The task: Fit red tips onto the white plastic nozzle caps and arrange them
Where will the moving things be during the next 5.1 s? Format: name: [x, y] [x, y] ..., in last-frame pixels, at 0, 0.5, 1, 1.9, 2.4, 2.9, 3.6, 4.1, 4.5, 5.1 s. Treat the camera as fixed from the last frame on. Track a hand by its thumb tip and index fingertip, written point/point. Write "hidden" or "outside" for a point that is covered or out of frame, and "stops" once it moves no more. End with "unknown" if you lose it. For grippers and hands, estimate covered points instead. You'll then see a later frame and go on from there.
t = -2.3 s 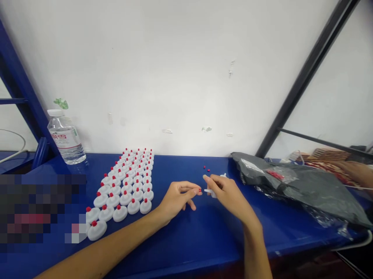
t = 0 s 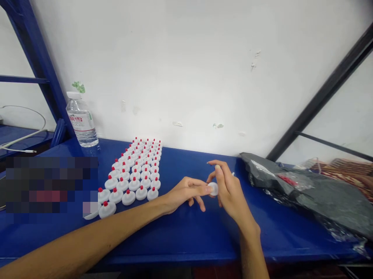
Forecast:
white nozzle cap: [213, 189] [206, 180] [204, 187] [206, 184] [199, 175] [123, 214] [122, 210] stops
white nozzle cap: [227, 180] [227, 180] [227, 180] [227, 180] [227, 180] [227, 180] [227, 180] [231, 181] [235, 181] [219, 188]
small red tip: hidden hidden hidden [203, 177] [195, 166] [122, 209] [122, 203] stops
left hand: [213, 190]/[215, 198] [205, 175]/[211, 182] [206, 178]/[207, 189] [206, 179]/[205, 176] [198, 169]/[197, 170] [121, 211]/[122, 208] [215, 188]/[215, 188] [217, 168]/[216, 166] [220, 177]/[220, 177] [213, 181]/[216, 182]
right hand: [216, 168]/[208, 164] [213, 172]/[200, 176] [203, 181]/[197, 177] [201, 187]/[201, 182] [208, 180]/[204, 168] [207, 178]/[202, 176] [226, 182]/[225, 172] [235, 176]/[233, 181] [238, 173]/[228, 174] [218, 174]/[216, 162]

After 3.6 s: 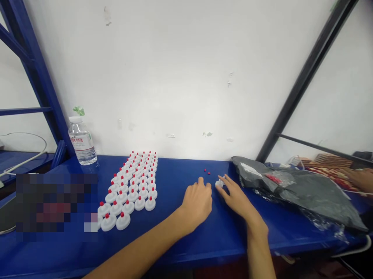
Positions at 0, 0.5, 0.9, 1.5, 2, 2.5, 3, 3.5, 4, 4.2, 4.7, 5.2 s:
white nozzle cap: [219, 184] [222, 185] [225, 185] [211, 192] [209, 199] [212, 194] [210, 191] [210, 189] [209, 198] [191, 212] [138, 221] [137, 220]
small red tip: [209, 174] hidden hidden hidden hidden [207, 191] [206, 190] [206, 188] [205, 194] [195, 197] [168, 205] [137, 214]
left hand: [208, 193]/[209, 193] [210, 174]/[210, 173] [213, 183]/[213, 183] [204, 186]/[207, 187] [203, 190]/[208, 192] [206, 192]/[210, 193] [203, 189]/[207, 190] [203, 187]/[207, 187] [206, 195]/[209, 195] [185, 206]/[189, 213] [127, 216]/[140, 216] [208, 208]/[209, 197]
right hand: [218, 186]/[218, 178] [224, 180]/[224, 185] [226, 177]/[219, 179] [207, 180]/[207, 169] [202, 189]/[202, 172] [206, 180]/[205, 172] [202, 179]/[202, 171] [205, 176]/[204, 172] [212, 174]/[205, 175] [217, 171]/[209, 174] [212, 173]/[208, 178] [222, 179]/[221, 173]

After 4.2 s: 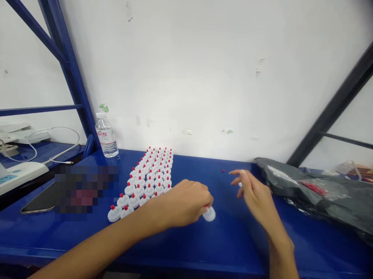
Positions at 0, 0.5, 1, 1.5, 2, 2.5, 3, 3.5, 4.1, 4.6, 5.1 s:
white nozzle cap: [209, 214] [154, 215] stops
white nozzle cap: [240, 184] [240, 184] [240, 184] [242, 186] [241, 189] [236, 188] [229, 199] [229, 201] [226, 198] [225, 199] [216, 201]
small red tip: [214, 198] [185, 203] [153, 208] stops
small red tip: [224, 170] [224, 170] [224, 170] [223, 181] [222, 195] [221, 214] [217, 196] [216, 196] hidden hidden [210, 197]
left hand: [203, 206]/[207, 215] [144, 209]/[156, 211] [227, 211]/[228, 200] [229, 173]/[229, 172] [228, 179]/[233, 178] [230, 219]/[234, 222] [221, 199]/[223, 196] [220, 195]/[222, 196] [220, 197]/[222, 199] [220, 196]/[220, 197] [238, 259]/[219, 262]
right hand: [241, 172]/[230, 174] [235, 174]/[228, 179] [246, 181]/[243, 175] [246, 186]/[238, 179] [244, 187]/[244, 190] [234, 180]/[232, 189] [223, 187]/[230, 192] [222, 190]/[231, 192] [221, 196]/[233, 193] [219, 203]/[230, 193] [210, 205]/[211, 202]

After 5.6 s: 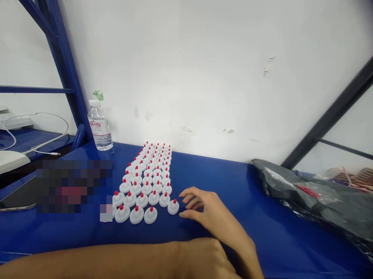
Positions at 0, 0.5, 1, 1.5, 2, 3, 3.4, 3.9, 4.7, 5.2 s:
white nozzle cap: [173, 207] [170, 219] [163, 212] [163, 212] [163, 212] [163, 212] [163, 212] [176, 211] [231, 181] [236, 183]
small red tip: [175, 201] [171, 212] [164, 206] stops
right hand: [180, 218]/[178, 199] [176, 229]/[177, 222] [191, 200]/[187, 201] [215, 188]/[212, 191] [219, 160]/[217, 166] [219, 162]/[217, 160] [220, 161]/[217, 160] [220, 160]/[216, 161] [220, 187]/[214, 176] [220, 165]/[215, 168]

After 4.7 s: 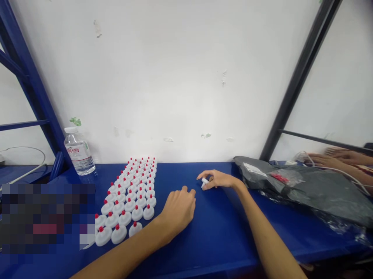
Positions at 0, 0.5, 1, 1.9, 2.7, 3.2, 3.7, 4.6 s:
white nozzle cap: [205, 183] [207, 192] stops
left hand: [192, 198]/[192, 198] [144, 214]/[141, 214] [140, 221]/[143, 226] [189, 168]/[190, 176] [181, 163]/[184, 172] [187, 169]/[188, 177] [191, 177]/[190, 187] [139, 209]/[134, 199]
right hand: [202, 190]/[197, 181] [199, 169]/[198, 173] [200, 167]/[198, 172] [194, 172]/[182, 183] [187, 169]/[183, 180] [192, 168]/[190, 176] [203, 161]/[202, 169] [211, 162]/[213, 171]

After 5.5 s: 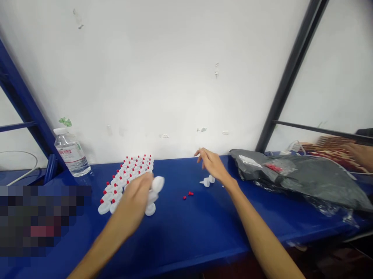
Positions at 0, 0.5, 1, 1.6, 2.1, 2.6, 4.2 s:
handful of white nozzle caps: [155, 188] [185, 161] [187, 168] [186, 167] [184, 163] [188, 168] [199, 180]
right hand: [201, 149]/[195, 157] [186, 160]/[185, 163] [187, 159]/[186, 164] [189, 158]/[187, 164] unknown

